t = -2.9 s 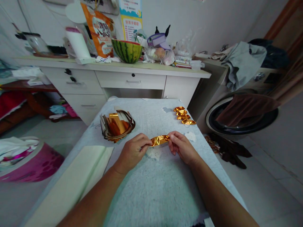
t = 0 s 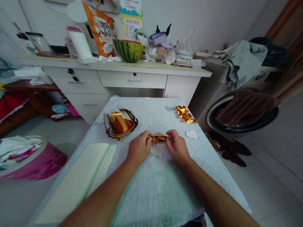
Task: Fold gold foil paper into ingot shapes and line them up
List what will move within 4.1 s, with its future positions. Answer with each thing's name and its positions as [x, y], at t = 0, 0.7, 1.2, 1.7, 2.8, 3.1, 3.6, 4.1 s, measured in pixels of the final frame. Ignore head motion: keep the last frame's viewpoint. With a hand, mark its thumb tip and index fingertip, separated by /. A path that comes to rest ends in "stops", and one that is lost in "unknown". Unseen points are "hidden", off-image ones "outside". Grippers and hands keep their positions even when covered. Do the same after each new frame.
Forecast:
gold foil ingot: [159, 138] [159, 135] [178, 126] [195, 127] stops
left hand: [150, 139]/[153, 138] [150, 138]/[152, 134] [152, 141]/[153, 133] [151, 142]/[153, 136] [151, 144]/[153, 141] [151, 144]/[154, 141] [150, 143]/[153, 143] [138, 132]/[140, 131]
right hand: [167, 140]/[166, 136] [169, 138]/[168, 136] [188, 129]/[187, 128] [206, 129]/[204, 127] [196, 133]/[192, 131] [195, 133]/[192, 129] [193, 130]/[189, 126] [151, 135]/[146, 136]

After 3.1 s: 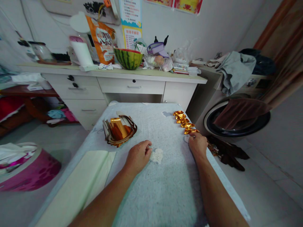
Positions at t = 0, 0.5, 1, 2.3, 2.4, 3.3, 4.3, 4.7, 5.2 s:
gold foil sheet: hidden hidden hidden hidden hidden hidden [121, 129] [129, 126] [157, 136]
left hand: [149, 150]/[152, 147] [149, 150]/[152, 149] [137, 138]/[139, 138] unknown
right hand: [193, 138]/[190, 135] [190, 135]/[187, 132] [150, 141]/[145, 142] [128, 140]/[123, 134] [129, 140]/[123, 134] [163, 145]/[158, 143] [164, 145]/[160, 144] [162, 144]/[160, 143] [160, 155]/[155, 141]

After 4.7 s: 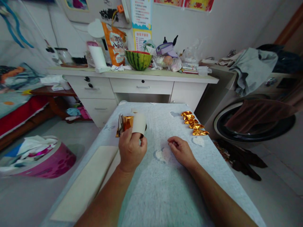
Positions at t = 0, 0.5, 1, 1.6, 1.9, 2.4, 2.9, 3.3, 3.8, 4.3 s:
gold foil sheet: [139, 124] [166, 135] [162, 137] [157, 155] [157, 158] [159, 157] [156, 161] [157, 161] [158, 157] [156, 157]
left hand: [141, 136]/[143, 134] [167, 152]/[171, 143] [163, 146]/[157, 129] [155, 139]/[151, 130] [155, 142]/[155, 134] [159, 143]/[158, 135] [151, 134]/[154, 136] [153, 155]/[155, 152] [150, 154]/[152, 156] [147, 153]/[149, 155]
right hand: [170, 144]/[168, 143] [169, 154]/[164, 140] [174, 148]/[168, 137] [166, 166]/[159, 163] [169, 169]/[161, 166] [171, 165]/[166, 165] [164, 160]/[161, 162] [164, 156]/[161, 152] [168, 152]/[167, 145] [168, 152]/[166, 153]

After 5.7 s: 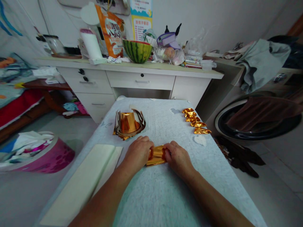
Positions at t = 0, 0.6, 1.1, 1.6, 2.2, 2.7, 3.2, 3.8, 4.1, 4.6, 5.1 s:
left hand: [149, 150]/[152, 153] [157, 159]/[160, 155] [159, 160]/[163, 152] [159, 160]/[163, 152] [159, 160]/[162, 152] [154, 159]/[156, 154] [148, 156]/[149, 152] [146, 157]/[148, 153] [147, 157]/[148, 153] [146, 156]/[152, 154] [153, 165]/[153, 159]
right hand: [166, 151]/[163, 150] [170, 150]/[169, 145] [169, 151]/[168, 145] [170, 151]/[168, 145] [168, 151]/[165, 149] [166, 151]/[162, 149] [162, 157]/[162, 150] [161, 158]/[162, 151] [161, 158]/[161, 151] [161, 157]/[159, 153] [157, 162]/[159, 153]

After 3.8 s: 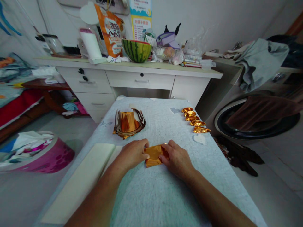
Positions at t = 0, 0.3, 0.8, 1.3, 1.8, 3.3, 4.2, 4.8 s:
left hand: [146, 156]/[148, 151] [147, 156]/[147, 152] [146, 155]/[151, 153] [152, 164]/[153, 158] [150, 166]/[152, 158] [149, 167]/[153, 158] [147, 166]/[151, 159] [155, 168]/[155, 163]
right hand: [161, 157]/[162, 150] [161, 157]/[161, 150] [161, 156]/[159, 152] [157, 161]/[159, 152] [153, 163]/[159, 151] [158, 165]/[158, 165] [166, 164]/[159, 162] [166, 162]/[163, 159]

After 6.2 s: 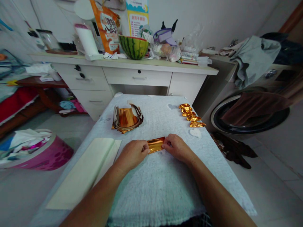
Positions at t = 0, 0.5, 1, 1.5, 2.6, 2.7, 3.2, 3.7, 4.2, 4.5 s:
left hand: [148, 150]/[147, 153] [148, 150]/[146, 152] [148, 150]/[146, 153] [148, 151]/[146, 151] [145, 152]/[143, 155] [145, 152]/[143, 155] [145, 153]/[144, 155] [144, 153]/[143, 155] [144, 153]/[144, 151] [147, 151]/[145, 139]
right hand: [163, 145]/[165, 147] [164, 145]/[165, 147] [163, 146]/[165, 147] [164, 146]/[165, 143] [150, 150]/[159, 144] [150, 150]/[159, 144] [159, 148]/[166, 144] [167, 145]/[170, 143] [165, 144]/[165, 140] [167, 147]/[167, 146]

